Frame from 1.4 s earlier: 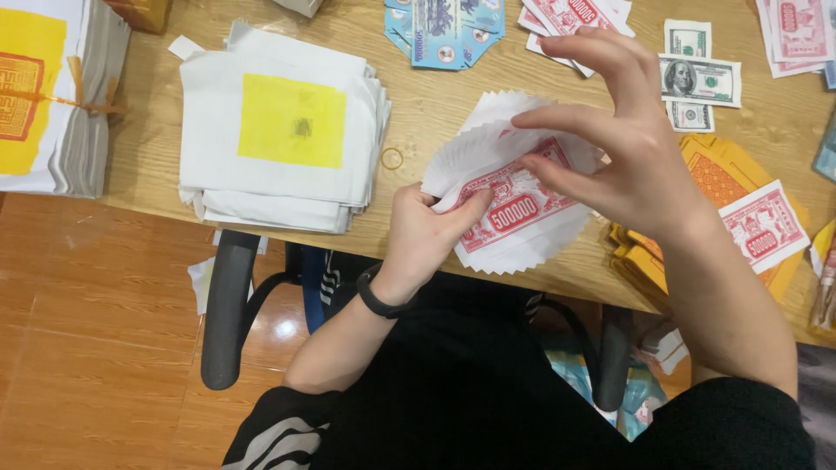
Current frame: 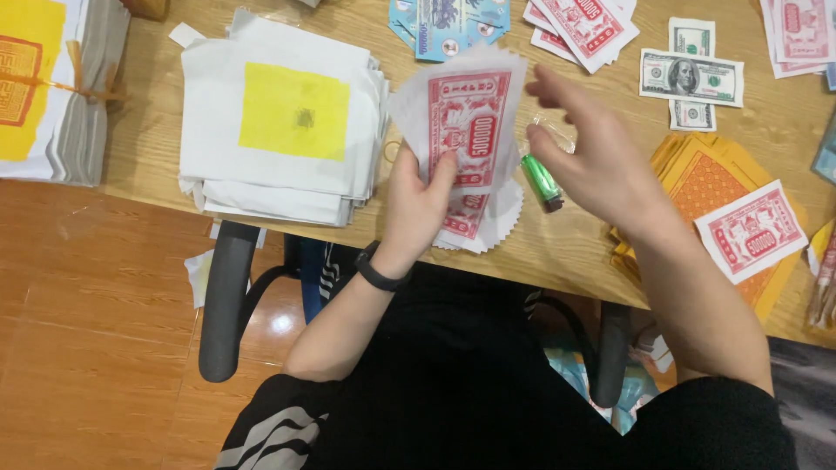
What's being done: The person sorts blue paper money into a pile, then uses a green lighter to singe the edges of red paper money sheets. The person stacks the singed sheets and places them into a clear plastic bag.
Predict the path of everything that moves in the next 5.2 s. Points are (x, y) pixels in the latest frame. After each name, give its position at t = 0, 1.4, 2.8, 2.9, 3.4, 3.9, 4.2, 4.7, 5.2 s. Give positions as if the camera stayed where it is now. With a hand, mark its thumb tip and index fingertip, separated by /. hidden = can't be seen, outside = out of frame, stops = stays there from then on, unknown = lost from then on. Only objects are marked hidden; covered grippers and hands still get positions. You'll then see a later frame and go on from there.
fanned stack of red paper money: (470, 176) (468, 183) (464, 181) (464, 178) (466, 180) (467, 182) (466, 182) (464, 207) (472, 188)
small batch of red paper money: (464, 117) (621, 14) (570, 19) stops
small batch of red paper money: hidden hidden hidden hidden hidden hidden hidden (502, 169) (474, 83)
left hand: (452, 156)/(445, 153) (402, 143)/(400, 127) (484, 208)/(473, 216) (486, 207)/(472, 216) (484, 208)/(474, 212) (484, 211)/(473, 215) (483, 211)/(475, 210) (479, 178)/(485, 179) (440, 93)/(442, 73)
right hand: (531, 127)/(531, 63) outside (474, 119)/(446, 116) (474, 118)/(437, 122) (464, 132)/(423, 132) (445, 150)/(447, 146) (469, 156)/(437, 111) (484, 128)/(460, 74) (487, 82)/(491, 44)

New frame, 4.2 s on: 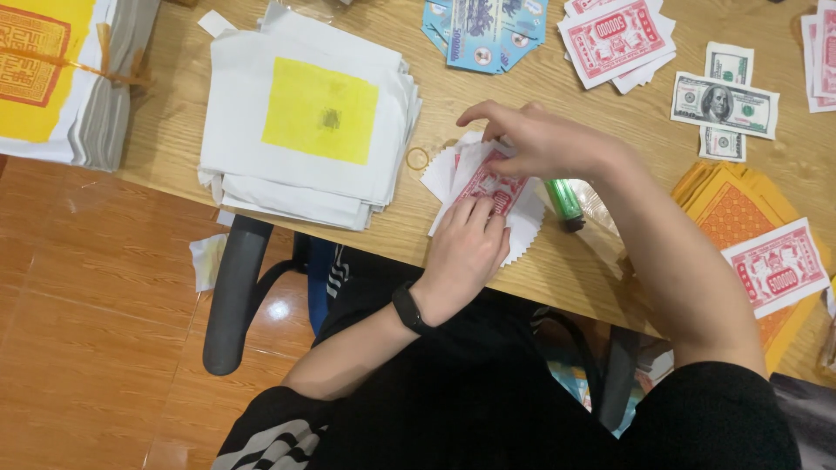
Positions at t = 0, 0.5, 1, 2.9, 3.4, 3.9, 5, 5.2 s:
fanned stack of red paper money: (487, 193) (483, 219) (493, 200) (493, 200) (493, 200) (487, 186) (552, 180) (557, 190)
small batch of red paper money: hidden (523, 182) (501, 92) (612, 45) stops
left hand: (505, 227)/(497, 225) (508, 197)/(513, 197) (475, 106)/(480, 86) (479, 152)/(486, 135) (490, 159)/(498, 143) (513, 214)/(509, 202) (483, 172)/(463, 144) (514, 163)/(508, 123)
right hand: (496, 170)/(467, 121) (523, 150)/(505, 94) (526, 98)/(534, 61) unknown

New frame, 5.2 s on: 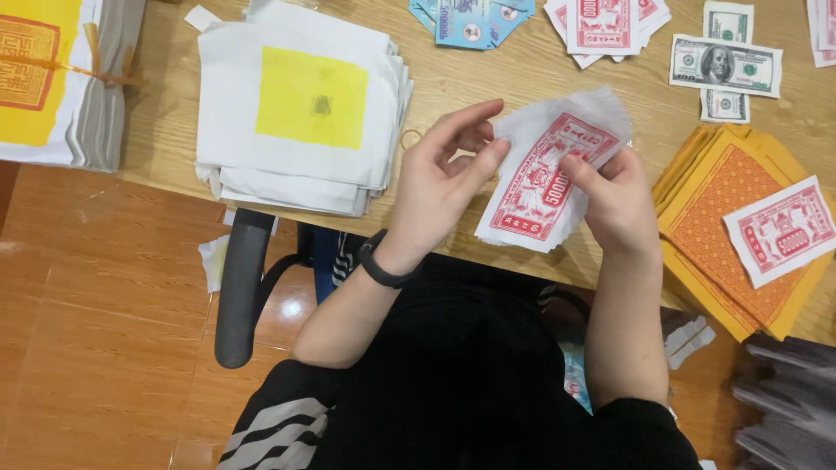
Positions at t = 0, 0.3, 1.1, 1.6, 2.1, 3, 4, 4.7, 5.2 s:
fanned stack of red paper money: (551, 172) (554, 176) (553, 182) (536, 208) (494, 198) (491, 198) (491, 198) (481, 184) (536, 156)
small batch of red paper money: hidden hidden hidden (556, 183) (609, 98) (482, 68) outside stops
left hand: (503, 147)/(494, 106) (503, 144)/(508, 125) (510, 145)/(492, 101) (519, 190)/(539, 170) (479, 182)/(470, 141) (462, 64)/(468, 52) (488, 152)/(498, 127) (501, 231)/(500, 217) (501, 150)/(495, 158)
right hand: (554, 164)/(560, 138) (556, 165)/(564, 134) (560, 172)/(556, 148) (643, 152)/(572, 128) (651, 101)/(661, 82) (522, 97)/(529, 66) outside (489, 160)/(492, 145) (558, 132)/(563, 105)

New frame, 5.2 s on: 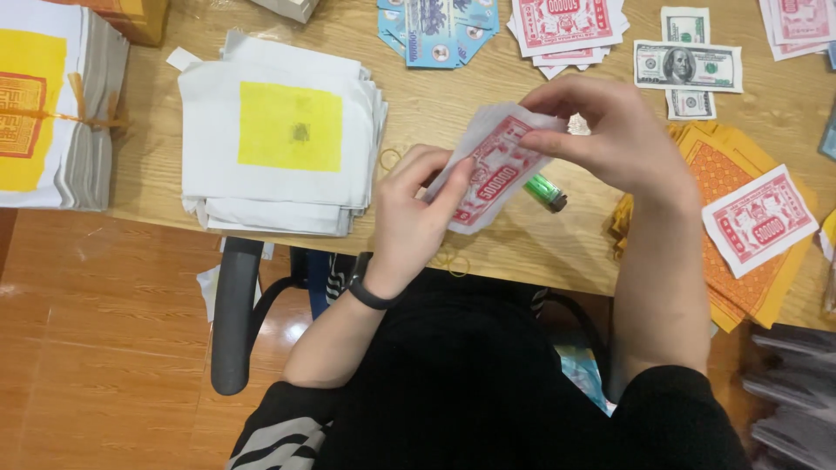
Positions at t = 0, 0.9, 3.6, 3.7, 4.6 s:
fanned stack of red paper money: (494, 170) (488, 209) (554, 45) (556, 62) (472, 63)
left hand: (467, 165)/(463, 173) (498, 206)/(499, 183) (527, 21)/(542, 24) (532, 32)/(546, 45) (440, 75)/(447, 49)
right hand: (521, 144)/(525, 118) (511, 186)/(500, 186) unknown

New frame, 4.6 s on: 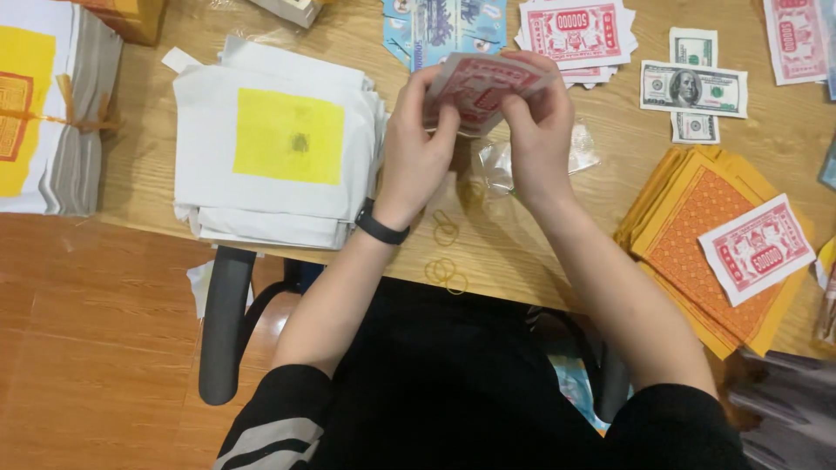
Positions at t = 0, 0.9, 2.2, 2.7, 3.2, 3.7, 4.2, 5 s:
fanned stack of red paper money: (483, 91) (574, 30) (578, 43) stops
red paper money bundle with red band: (758, 249) (758, 249) (761, 246) (766, 249) (740, 167) (410, 166) (439, 187) (462, 189)
green lighter: (541, 200) (541, 200) (541, 200) (541, 200) (541, 200) (539, 199) (575, 170) (531, 215)
left hand: (450, 101)/(458, 76) (418, 78)/(411, 60) (454, 101)/(453, 83) (447, 104)/(446, 85) (604, 225)/(635, 223) (384, 153)/(434, 120) (415, 157)/(478, 132) (448, 147)/(513, 131)
right hand: (507, 97)/(505, 61) (594, 38)/(590, 39) (772, 223)/(790, 201) (784, 215)/(791, 200) (776, 215)/(791, 220) (558, 202)/(562, 180) (582, 188)/(569, 174) (552, 211)/(531, 195)

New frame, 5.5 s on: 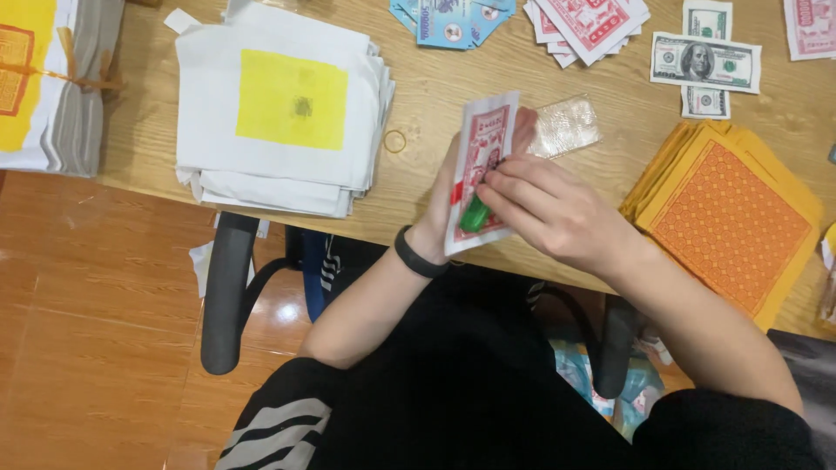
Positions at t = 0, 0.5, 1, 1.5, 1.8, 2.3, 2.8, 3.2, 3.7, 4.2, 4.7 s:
red paper money bundle with red band: (481, 172) (473, 153) (467, 148) (455, 155) (475, 159) (475, 168) (476, 159) (469, 177) (483, 175) (493, 184) (487, 172)
green lighter: (481, 206) (484, 176) (459, 161) (479, 149) (461, 170) (514, 171) (466, 160) (480, 223) (469, 174) (478, 214) (512, 211)
left hand: (472, 121)/(526, 114) (462, 117)/(529, 86) (454, 115)/(477, 110) (473, 114)/(510, 76) (448, 103)/(498, 82) (477, 117)/(520, 84) (444, 119)/(498, 114) (422, 125)/(474, 141) (429, 122)/(508, 123) (420, 123)/(489, 128) (383, 146)/(443, 151)
right hand: (487, 202)/(481, 195) (484, 185)/(487, 170) (484, 162)/(467, 144) (482, 173)/(480, 141) (485, 176)/(475, 159) (520, 181)/(516, 159) (467, 181)/(476, 156) (494, 215)/(481, 207) (470, 201)/(472, 167) (505, 205)/(488, 195) (550, 208)/(513, 184)

